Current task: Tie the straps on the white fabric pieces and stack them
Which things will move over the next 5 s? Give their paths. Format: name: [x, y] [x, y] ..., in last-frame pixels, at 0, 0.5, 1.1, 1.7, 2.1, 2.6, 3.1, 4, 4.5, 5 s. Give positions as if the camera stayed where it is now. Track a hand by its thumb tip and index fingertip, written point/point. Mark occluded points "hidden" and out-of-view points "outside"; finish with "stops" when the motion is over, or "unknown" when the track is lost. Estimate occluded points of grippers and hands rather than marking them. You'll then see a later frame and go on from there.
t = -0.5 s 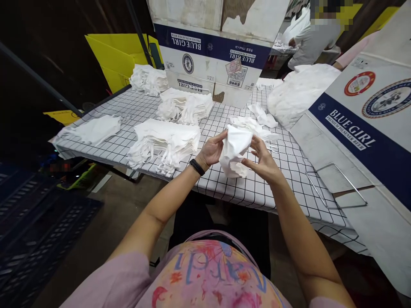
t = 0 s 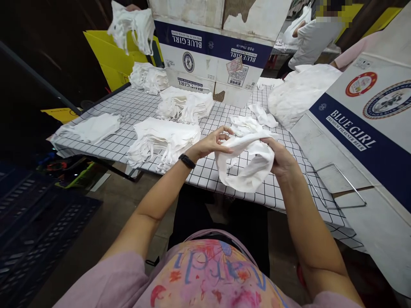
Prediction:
white fabric camisole with straps: [247, 163] [259, 164] [257, 159] [251, 152] [256, 144] [265, 145] [263, 149] [259, 145] [242, 165] [247, 166]
left hand: [233, 152]/[233, 135] [249, 155]/[244, 149] [235, 142]/[242, 143] [254, 145]/[254, 134] [227, 145]/[234, 137] [222, 139]/[229, 138] [220, 128]/[227, 129] [205, 137]/[210, 136] [215, 156]/[213, 157] [215, 156]/[216, 156]
right hand: [256, 138]/[255, 142] [265, 128]/[263, 139] [261, 154]/[262, 151] [263, 136]/[258, 136] [288, 119]/[278, 112] [299, 127]/[290, 118] [290, 133]/[286, 131] [307, 142]/[300, 137] [268, 160]/[268, 157] [220, 168]/[222, 159]

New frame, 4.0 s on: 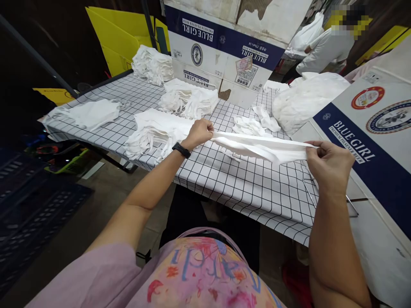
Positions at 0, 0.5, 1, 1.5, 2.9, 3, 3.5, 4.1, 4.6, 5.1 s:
white fabric camisole with straps: [262, 148] [242, 167] [247, 168] [241, 168] [241, 173] [241, 174] [240, 170] [250, 165] [254, 156] [260, 146]
left hand: [208, 135]/[213, 135] [217, 155]/[214, 156] [216, 155]/[217, 155] [205, 156]/[210, 155] [229, 168]/[233, 163] [224, 160]/[228, 158] [218, 147]/[217, 149] [221, 138]/[215, 139] [224, 132]/[216, 131] [223, 124]/[215, 120]
right hand: [310, 150]/[304, 144] [268, 164]/[268, 161] [221, 168]/[224, 159] [270, 238]/[255, 225] [279, 170]/[277, 168] [262, 164]/[263, 160] [268, 159]/[269, 159] [287, 157]/[289, 160] [294, 156]/[300, 160] unknown

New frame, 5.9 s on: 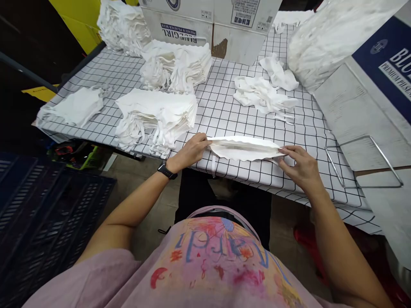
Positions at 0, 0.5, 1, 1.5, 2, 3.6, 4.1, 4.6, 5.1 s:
white fabric camisole with straps: [245, 149] [243, 147] [242, 145] [258, 126] [287, 84] hidden [256, 159] [242, 135] [242, 136]
left hand: [206, 145]/[214, 146] [205, 140]/[213, 141] [200, 133]/[205, 132] [195, 95]/[202, 90] [185, 23]/[190, 20] unknown
right hand: [279, 158]/[275, 151] [278, 155]/[275, 151] [285, 156]/[283, 157] [335, 128]/[335, 123] outside unknown

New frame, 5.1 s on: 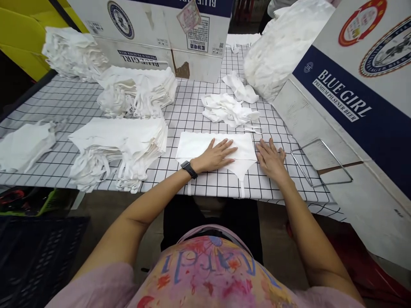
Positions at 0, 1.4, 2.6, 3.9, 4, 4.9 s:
left hand: [235, 161]/[239, 148] [254, 174]/[257, 152] [234, 157]/[237, 154] [232, 154]/[232, 156] [233, 154]/[232, 156] [234, 154]/[230, 161]
right hand: [257, 154]/[254, 144] [246, 219]/[241, 220] [261, 209]/[259, 208] [236, 156]/[234, 162] stops

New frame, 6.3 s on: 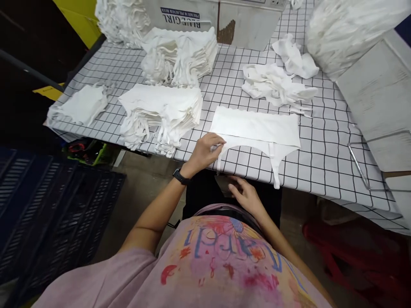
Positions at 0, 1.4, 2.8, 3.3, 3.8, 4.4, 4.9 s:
left hand: [223, 145]/[227, 145] [211, 161]/[224, 156] [233, 130]/[234, 132] [236, 132]/[235, 134] [237, 130]/[235, 135] [234, 129]/[232, 139] [233, 130]/[232, 138]
right hand: [229, 185]/[227, 179] [263, 187]/[257, 184] [239, 130]/[238, 134] [239, 130]/[238, 135] [239, 130]/[238, 134] [236, 132]/[239, 137] [234, 133]/[238, 139]

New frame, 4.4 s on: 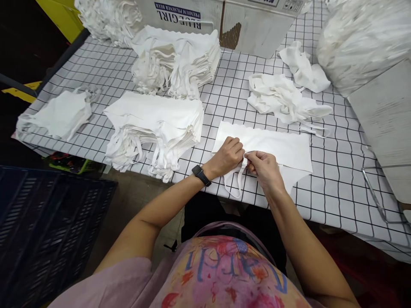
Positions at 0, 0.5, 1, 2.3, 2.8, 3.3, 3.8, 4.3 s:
white fabric camisole with straps: [263, 154] [262, 156] [263, 156] [256, 151] [259, 151] [265, 149] [317, 102] [313, 84]
left hand: [241, 150]/[238, 159] [240, 150]/[238, 159] [238, 151]/[238, 158] [238, 150]/[235, 135] [222, 130]/[222, 120] [225, 127]/[226, 120] [233, 53]/[231, 49] outside
right hand: [244, 155]/[247, 161] [242, 156]/[247, 163] [243, 156]/[247, 162] [279, 154]/[282, 141] [299, 141]/[306, 145] [312, 141]/[321, 133] outside unknown

